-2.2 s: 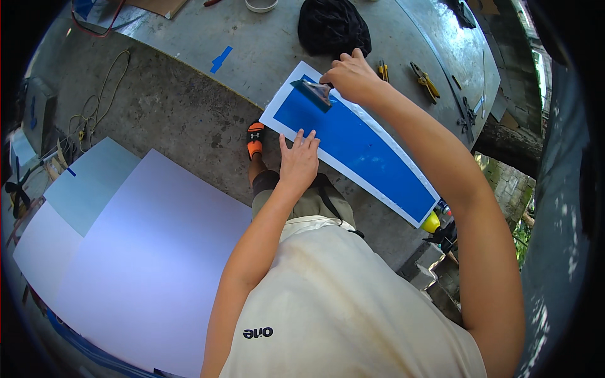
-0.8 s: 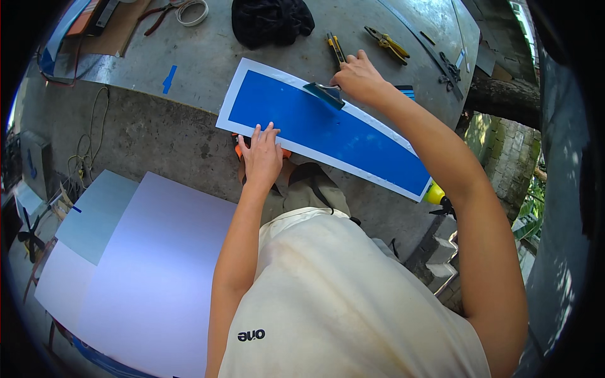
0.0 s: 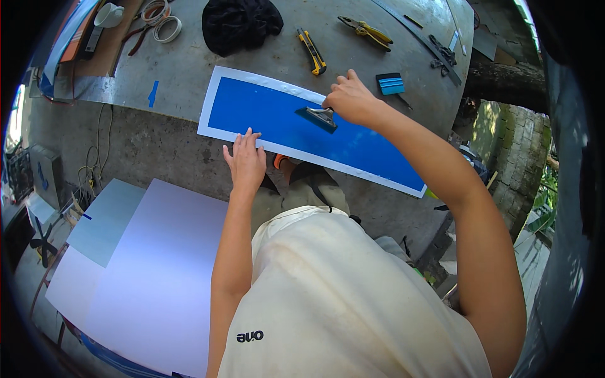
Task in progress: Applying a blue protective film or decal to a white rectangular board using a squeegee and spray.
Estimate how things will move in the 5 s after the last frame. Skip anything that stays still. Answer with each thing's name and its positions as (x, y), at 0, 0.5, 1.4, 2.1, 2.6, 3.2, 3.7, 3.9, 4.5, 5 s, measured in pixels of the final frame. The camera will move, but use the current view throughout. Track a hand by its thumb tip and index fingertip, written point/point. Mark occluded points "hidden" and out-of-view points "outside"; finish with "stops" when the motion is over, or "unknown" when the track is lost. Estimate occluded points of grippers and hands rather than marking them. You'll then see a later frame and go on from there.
squeegee with black handle: (321, 117) (334, 122) (373, 125) (348, 120) (399, 163) (394, 160) (397, 163) (402, 169) stops
left hand: (259, 149)/(257, 136) (264, 153)/(261, 139) (266, 162)/(262, 150) (265, 176)/(261, 163) (250, 162)/(250, 148) (270, 176)/(264, 164) (235, 202)/(226, 197) (214, 185)/(205, 182) (116, 161)/(119, 158) (53, 97)/(56, 99)
right hand: (338, 103)/(333, 107) (347, 114)/(346, 115) (383, 120)/(383, 121) (358, 108)/(357, 110) (403, 183)/(408, 170) (399, 175)/(403, 164) (403, 174)/(411, 162) (384, 169)/(392, 156) (289, 95)/(292, 93) (134, 74)/(134, 71)

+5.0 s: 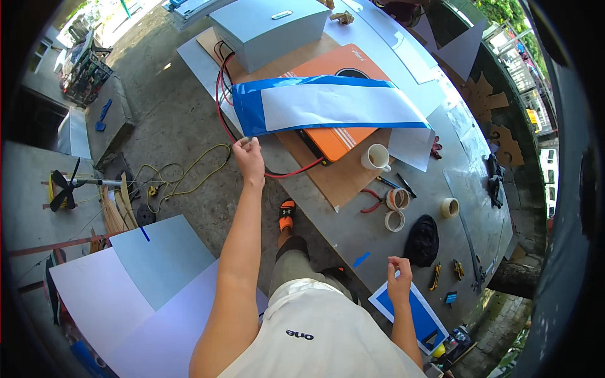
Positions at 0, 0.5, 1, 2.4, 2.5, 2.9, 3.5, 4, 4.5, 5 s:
white backing sheet with blue vinyl border: (329, 104) (331, 112) (332, 117) (346, 109) (346, 109) (348, 107) stops
left hand: (253, 139)/(247, 140) (248, 98)/(226, 98) (255, 117)/(239, 110) (271, 98)/(255, 86) (271, 98)/(255, 86) (270, 94)/(256, 82) (270, 90)/(255, 79) (268, 95)/(254, 82) (270, 92)/(266, 86) (270, 91)/(264, 82)
right hand: (394, 266)/(393, 262) (390, 240)/(389, 236) (349, 148)/(345, 142) (278, 94)/(277, 86) (279, 94)/(277, 86) (279, 90)/(276, 83) stops

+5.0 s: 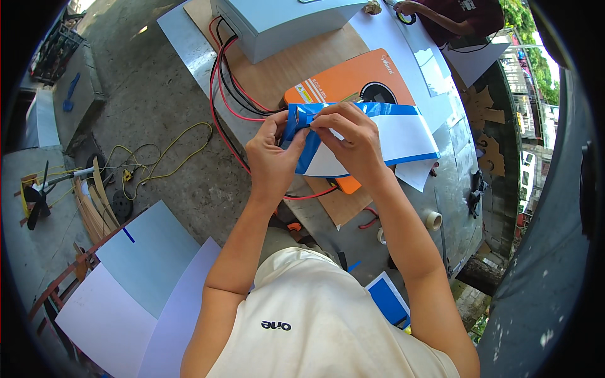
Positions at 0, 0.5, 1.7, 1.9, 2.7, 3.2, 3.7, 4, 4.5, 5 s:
white backing sheet with blue vinyl border: (378, 138) (377, 140) (377, 141) (377, 142) (365, 151) (369, 151) stops
left hand: (305, 131)/(296, 115) (306, 131)/(295, 116) (304, 135)/(294, 120) (303, 135)/(292, 118) (293, 157)/(281, 132) (304, 158)/(291, 134) (303, 151)/(295, 134) (309, 156)/(295, 130) (307, 156)/(289, 128) (306, 157)/(287, 130)
right hand: (318, 129)/(317, 124) (318, 132)/(317, 125) (319, 141)/(315, 132) (316, 142)/(311, 135) (308, 153)/(305, 140) (314, 152)/(315, 148) (316, 156)/(317, 151) (318, 154)/(320, 150) (320, 154)/(320, 147) (320, 160)/(319, 155)

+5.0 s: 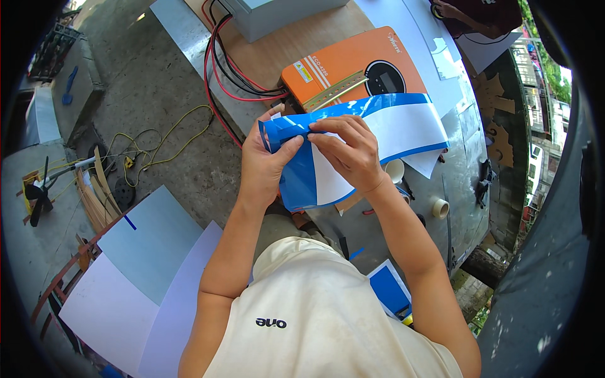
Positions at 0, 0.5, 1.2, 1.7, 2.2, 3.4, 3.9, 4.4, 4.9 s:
white backing sheet with blue vinyl border: (374, 136) (374, 137) (375, 140) (372, 143) (368, 147) stops
left hand: (302, 139)/(283, 110) (300, 139)/(281, 110) (298, 142)/(278, 112) (295, 146)/(275, 116) (291, 147)/(272, 118) (291, 154)/(269, 123) (295, 156)/(271, 122) (295, 159)/(270, 123) (294, 161)/(268, 125)
right hand: (318, 142)/(316, 137) (316, 144)/(312, 136) (313, 143)/(311, 136) (312, 148)/(309, 141) (308, 150)/(305, 141) (304, 156)/(303, 148) (307, 158)/(307, 154) (308, 158)/(309, 155) (308, 161)/(310, 160)

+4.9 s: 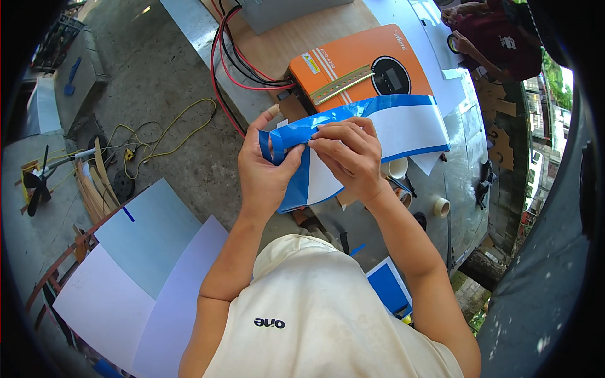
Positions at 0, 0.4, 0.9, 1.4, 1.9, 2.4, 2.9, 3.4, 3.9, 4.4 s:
white backing sheet with blue vinyl border: (377, 138) (373, 141) (370, 146) (371, 150) (374, 146) (375, 142) (374, 146) (373, 145) (352, 158) (330, 129)
narrow blue vinyl strip: hidden hidden hidden hidden hidden hidden hidden (317, 160) (325, 154) (408, 128)
left hand: (302, 147)/(277, 111) (301, 151)/(275, 111) (296, 147)/(291, 139) (293, 146)/(293, 149) (309, 165)/(295, 131) (306, 166)/(297, 133) (311, 177)/(298, 139) (309, 167)/(297, 141) (294, 147)/(285, 138) (258, 95)/(252, 79)
right hand: (316, 148)/(319, 146) (314, 150)/(316, 144) (311, 158)/(312, 153) (312, 167)/(315, 162) (320, 158)/(313, 148) (325, 161)/(316, 150) (325, 175)/(309, 160) (320, 168)/(309, 151) (334, 160)/(328, 141) (450, 150)/(446, 146)

